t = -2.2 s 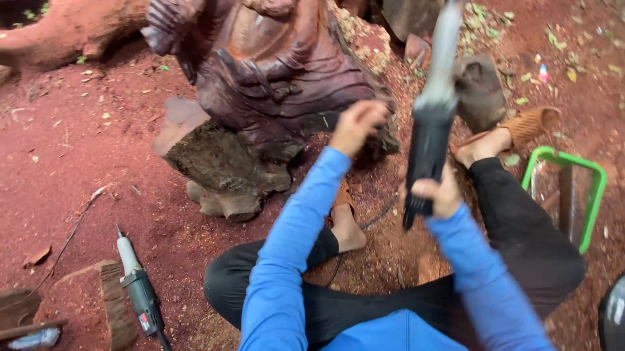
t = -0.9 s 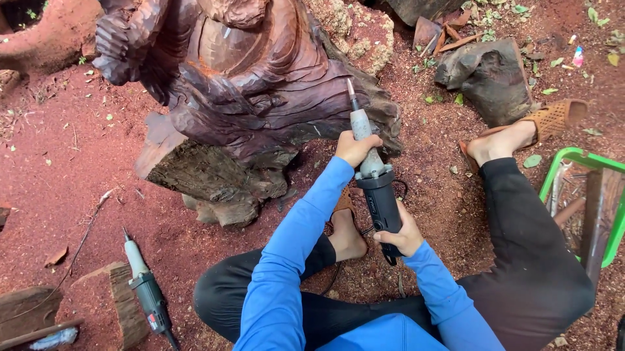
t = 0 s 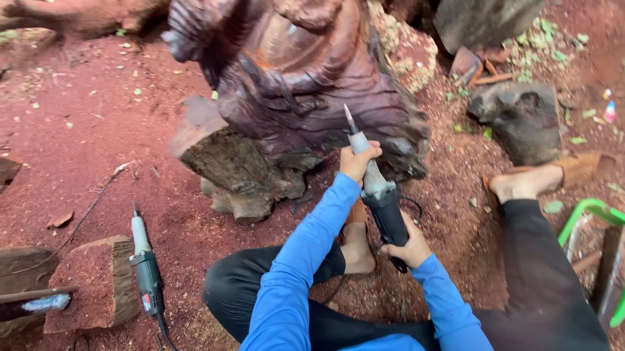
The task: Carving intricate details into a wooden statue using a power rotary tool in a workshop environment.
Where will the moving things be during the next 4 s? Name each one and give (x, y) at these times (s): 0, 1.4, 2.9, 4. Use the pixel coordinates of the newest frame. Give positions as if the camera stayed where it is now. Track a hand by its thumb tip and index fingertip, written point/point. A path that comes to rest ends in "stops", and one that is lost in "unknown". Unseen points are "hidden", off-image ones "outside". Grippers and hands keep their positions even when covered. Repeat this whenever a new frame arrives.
black and silver rotary grinder with conical bit: (379, 193) (353, 188) stops
left hand: (381, 151)/(378, 145) (342, 156)/(342, 157) (334, 153)/(332, 154) (344, 145)/(345, 147)
right hand: (378, 249)/(390, 209) (363, 232)/(370, 191) (354, 228)/(363, 186) (356, 231)/(365, 191)

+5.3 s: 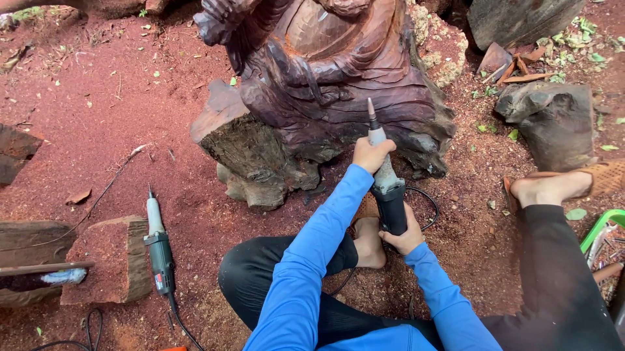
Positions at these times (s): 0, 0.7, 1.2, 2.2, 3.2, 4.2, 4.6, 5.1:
black and silver rotary grinder with conical bit: (388, 187) (379, 188) (397, 188) (393, 186) (420, 165) (444, 140) (431, 155) (427, 159)
left hand: (394, 147)/(387, 147) (379, 150)/(384, 145) (408, 144)/(398, 143) (397, 143)/(396, 142) (401, 114)/(400, 117) (405, 99)/(413, 98) (403, 112)/(411, 110) (401, 115)/(406, 113)
right hand: (376, 233)/(395, 197) (377, 235)/(393, 196) (386, 235)/(405, 201) (386, 236)/(405, 197) (431, 224)/(442, 175) (497, 199)/(487, 148) (469, 214)/(463, 162) (458, 217)/(456, 166)

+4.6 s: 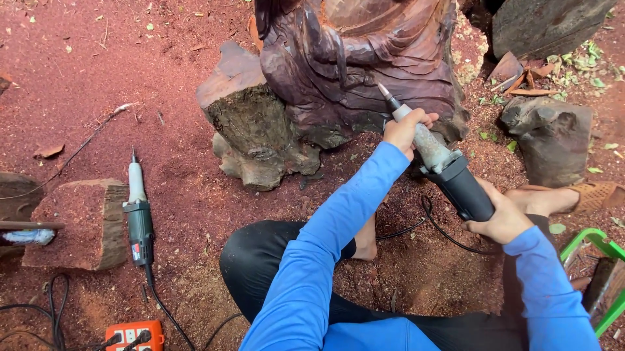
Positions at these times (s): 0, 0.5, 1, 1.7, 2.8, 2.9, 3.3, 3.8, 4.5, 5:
black and silver rotary grinder with conical bit: (442, 165) (438, 169) (432, 170) (435, 182) (399, 190) (400, 189) (401, 188) (398, 190) (401, 192) (416, 190)
left hand: (422, 118)/(429, 117) (420, 121)/(424, 119) (425, 119)/(420, 120) (440, 128)/(438, 135) (409, 143)/(404, 144) (414, 142)/(407, 144) (413, 141)/(406, 143) (409, 148)/(402, 143) (416, 147)/(400, 143) (434, 146)/(425, 143)
right hand: (471, 228)/(472, 176) (460, 230)/(464, 179) (438, 228)/(454, 183) (428, 240)/(452, 198) (384, 243)/(405, 205) (383, 245)/(403, 208) (385, 243)/(406, 206) (389, 240)/(409, 203) (392, 243)/(413, 204) (399, 242)/(421, 208)

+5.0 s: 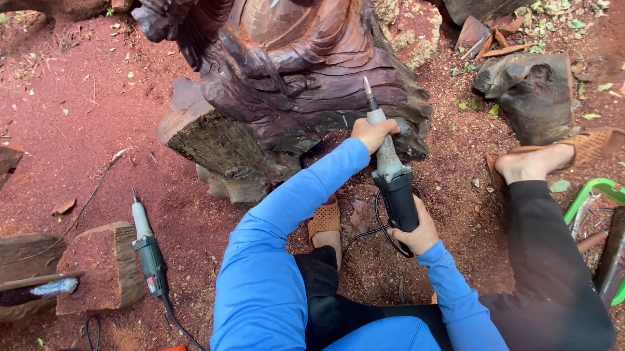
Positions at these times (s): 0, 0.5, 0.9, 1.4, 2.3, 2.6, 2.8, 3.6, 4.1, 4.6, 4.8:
black and silver rotary grinder with conical bit: (393, 175) (401, 180) (370, 168) (379, 166) (408, 164) (411, 163) (418, 158) (421, 154) (379, 192) (339, 177) (337, 169)
left hand: (399, 129)/(393, 127) (417, 131)/(412, 136) (368, 117)/(360, 117) (381, 118)/(374, 119) (414, 111)/(405, 113) (415, 110)/(407, 112) (425, 103)/(416, 108) (418, 97)/(412, 101) (385, 145)/(384, 148) (327, 133)/(326, 125) (327, 127)/(322, 126)
right hand: (386, 230)/(403, 192) (383, 239)/(401, 201) (373, 223)/(387, 179) (377, 224)/(393, 184) (399, 230)/(416, 188) (400, 228)/(419, 186) (407, 229)/(424, 187) (422, 220)/(438, 177) (377, 231)/(386, 202) (341, 210)/(354, 184) (337, 203)/(350, 180)

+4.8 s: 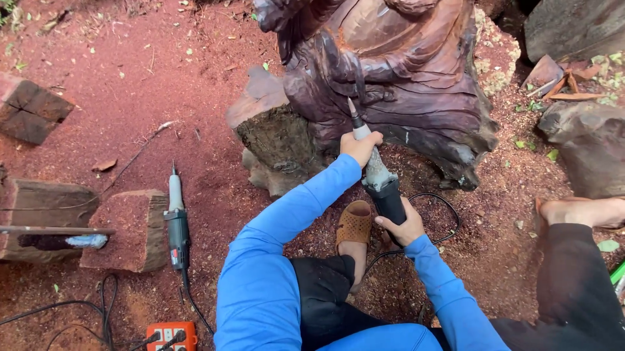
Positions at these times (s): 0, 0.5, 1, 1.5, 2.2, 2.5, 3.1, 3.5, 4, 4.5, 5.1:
black and silver rotary grinder with conical bit: (381, 182) (388, 184) (388, 184) (385, 185) (384, 181) (390, 182) (389, 180) (397, 181) (386, 179) (406, 184) (396, 186)
left hand: (382, 139)/(374, 137) (396, 142)/(387, 142) (399, 147)/(381, 141) (395, 145)/(379, 141) (397, 143)/(383, 139) (405, 146)/(393, 139) (402, 142)/(392, 139) (416, 145)/(402, 139) (396, 142)/(387, 138) (428, 149)/(417, 143) (410, 148)/(397, 143)
right hand: (375, 216)/(389, 195) (379, 217)/(392, 202) (378, 219)/(393, 202) (374, 217)/(386, 201) (371, 218)/(384, 201) (375, 214)/(385, 203) (374, 212)/(388, 200) (377, 212)/(390, 203) (374, 213)/(387, 199) (383, 217)/(397, 207) (383, 220)/(396, 206)

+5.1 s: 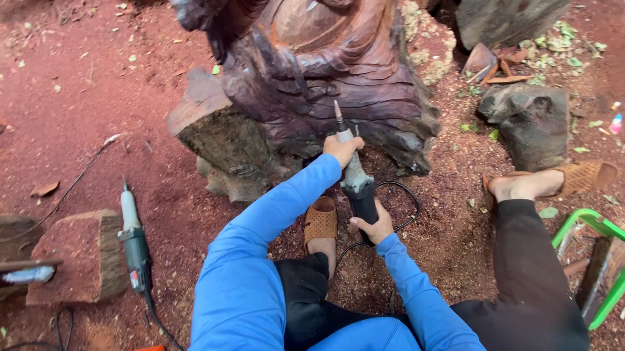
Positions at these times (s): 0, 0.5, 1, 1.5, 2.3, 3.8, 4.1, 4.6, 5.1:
black and silver rotary grinder with conical bit: (356, 184) (385, 188) (363, 192) (349, 172) (360, 177) (393, 188) stops
left hand: (365, 146)/(354, 142) (401, 147)/(398, 150) (369, 152)/(361, 153) (345, 132)/(341, 135) (369, 140)/(361, 140) (403, 154)/(388, 152) (401, 153)/(390, 152) (399, 151)/(394, 151) (407, 153)/(400, 156)
right hand: (348, 218)/(359, 204) (369, 223)/(378, 221) (358, 226)/(367, 213) (346, 209)/(354, 192) (349, 215)/(360, 201) (383, 223)/(393, 209) (390, 220)/(401, 204) (390, 219)/(403, 203) (382, 223)/(394, 209)

